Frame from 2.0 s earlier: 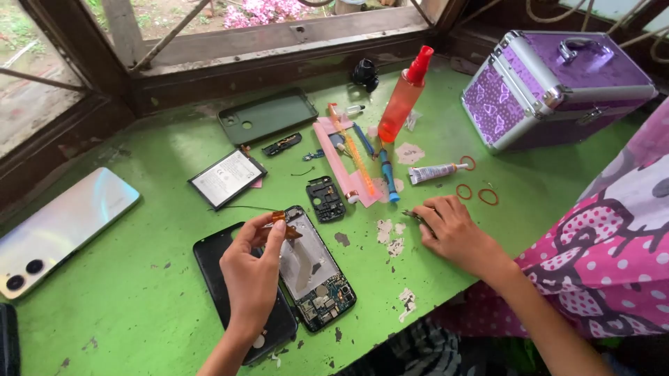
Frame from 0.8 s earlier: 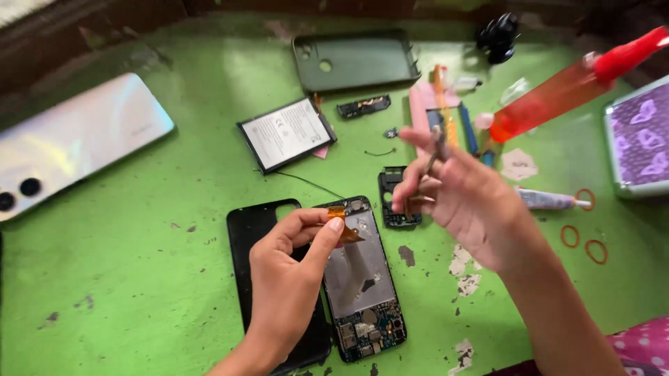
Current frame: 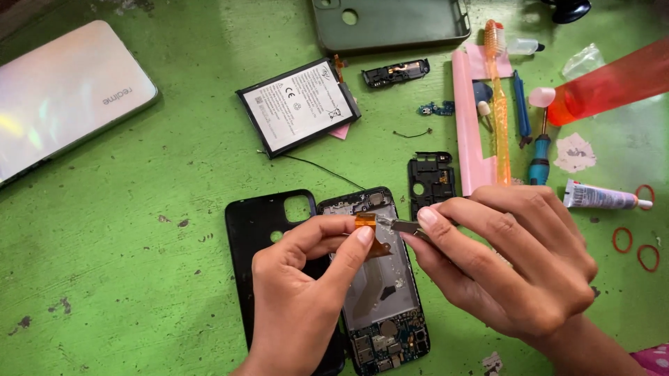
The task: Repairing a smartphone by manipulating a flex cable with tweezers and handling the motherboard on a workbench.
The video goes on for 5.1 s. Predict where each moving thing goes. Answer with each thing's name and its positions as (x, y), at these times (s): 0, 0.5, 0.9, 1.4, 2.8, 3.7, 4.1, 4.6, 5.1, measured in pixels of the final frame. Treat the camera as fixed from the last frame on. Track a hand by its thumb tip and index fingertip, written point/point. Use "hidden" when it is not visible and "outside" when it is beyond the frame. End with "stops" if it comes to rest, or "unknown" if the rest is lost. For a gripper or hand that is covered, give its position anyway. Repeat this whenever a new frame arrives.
left hand: (368, 235)/(367, 233) (368, 241)/(367, 230) (370, 243)/(369, 226) (372, 242)/(375, 226) (373, 240)/(376, 220) (373, 239)/(375, 223) (374, 238)/(379, 227) (371, 241)/(375, 219) (369, 241)/(373, 217)
right hand: (406, 231)/(424, 221) (401, 232)/(419, 222) (396, 233)/(415, 224) (398, 233)/(415, 223) (410, 241)/(410, 227) (410, 230)/(425, 223) (408, 228)/(423, 224) (414, 230)/(423, 226) (421, 237)/(418, 228)

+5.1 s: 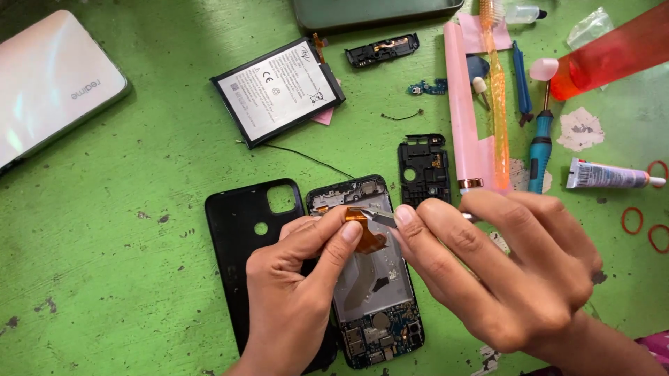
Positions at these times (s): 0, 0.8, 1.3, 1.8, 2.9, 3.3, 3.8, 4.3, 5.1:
orange flex cable: (364, 230) (364, 235) (367, 236) (370, 237) (373, 239) (374, 239) (373, 240) (364, 238) (367, 241)
metal nipper-style tweezers: (395, 221) (415, 233) (412, 233) (408, 228) (412, 229) (413, 229) (412, 229) stops
left hand: (355, 233)/(359, 208) (358, 234)/(363, 232) (360, 235)/(363, 233) (361, 240)/(366, 223) (363, 242)/(369, 220) (366, 242)/(369, 220) (361, 239)/(366, 224) stops
right hand: (402, 230)/(401, 219) (399, 224)/(412, 219) (400, 227)/(411, 218) (396, 224)/(411, 215) (405, 228)/(421, 224) (409, 227)/(424, 225) (406, 226)/(420, 221) (403, 225)/(414, 221) (400, 227)/(414, 217)

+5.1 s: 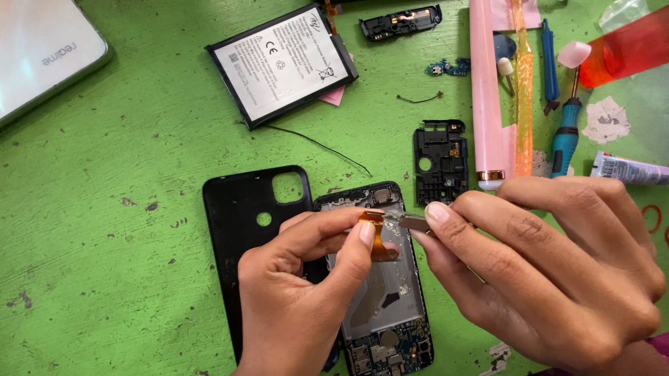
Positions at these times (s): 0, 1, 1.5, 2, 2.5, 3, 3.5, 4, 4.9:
metal nipper-style tweezers: (426, 226) (428, 230) (429, 231) (428, 231) (430, 232) (428, 232) (427, 233) (426, 234) (435, 243)
left hand: (367, 232)/(375, 221) (367, 231)/(379, 221) (369, 230)/(378, 225) (366, 230)/(379, 223) (370, 230)/(382, 223) (368, 233)/(381, 218) (369, 233)/(383, 218) (367, 231)/(380, 217) (367, 233)/(377, 236)
right hand: (418, 223)/(434, 212) (414, 226)/(432, 216) (417, 227)/(433, 217) (417, 230)/(435, 220) (416, 237)/(434, 218) (418, 234)/(434, 219) (422, 240)/(436, 221) (421, 236)/(436, 223) (425, 241)/(437, 229)

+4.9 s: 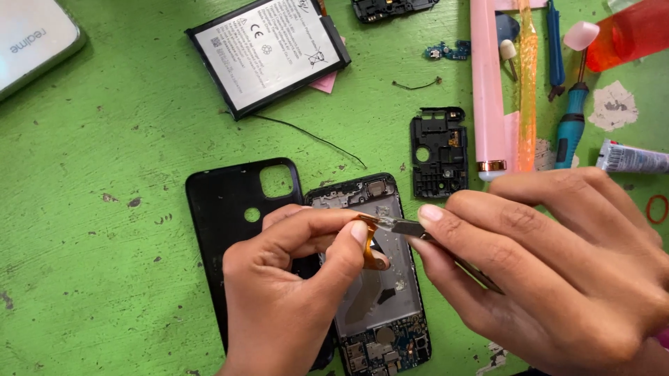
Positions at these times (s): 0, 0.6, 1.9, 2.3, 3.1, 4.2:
metal nipper-style tweezers: (431, 237) (430, 241) (422, 243) (427, 260) (464, 256) (448, 265)
left hand: (360, 227)/(371, 230) (353, 234)/(369, 258) (349, 231)/(363, 226) (356, 228)/(364, 224) (352, 230)/(358, 248) (356, 233)/(367, 236)
right hand: (420, 236)/(433, 223) (415, 239)/(431, 219) (420, 247)/(433, 231) (424, 259)/(440, 253) (432, 251)/(448, 247) (417, 252)/(439, 256)

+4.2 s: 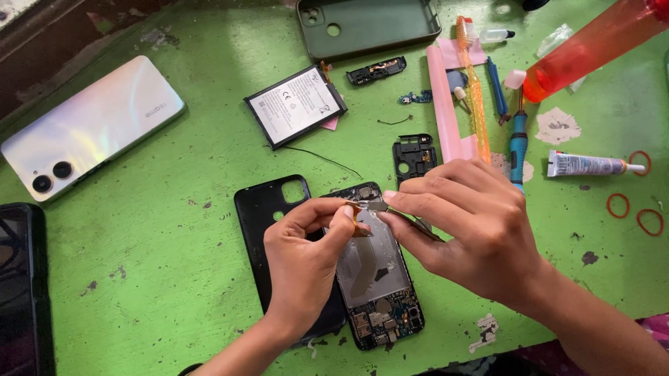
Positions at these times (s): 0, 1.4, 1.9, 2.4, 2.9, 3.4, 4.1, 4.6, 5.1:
metal nipper-style tweezers: (401, 214) (398, 214) (400, 215) (398, 219) (398, 219) (400, 216) (401, 213) (466, 125) (403, 202)
right hand: (382, 208)/(395, 209) (382, 209)/(391, 206) (385, 210)/(392, 207) (380, 212)/(387, 204) (381, 212)/(388, 204) (383, 210)/(393, 204) (387, 209)/(395, 203) (473, 146)/(449, 127) (371, 220)/(362, 198)

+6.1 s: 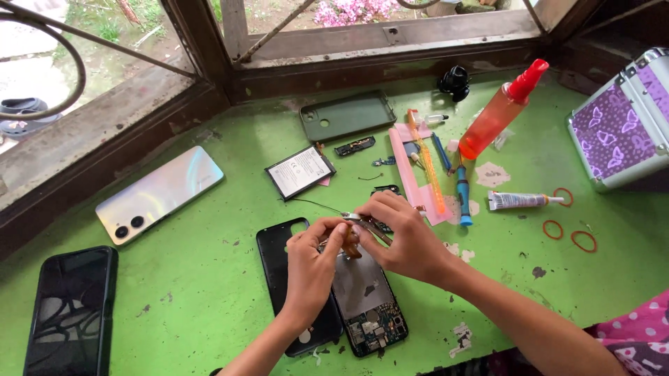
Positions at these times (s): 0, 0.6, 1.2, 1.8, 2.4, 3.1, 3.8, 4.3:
left hand: (347, 225)/(354, 230) (328, 217)/(340, 229) (334, 219)/(341, 224) (336, 222)/(342, 223) (337, 223)/(342, 227) stops

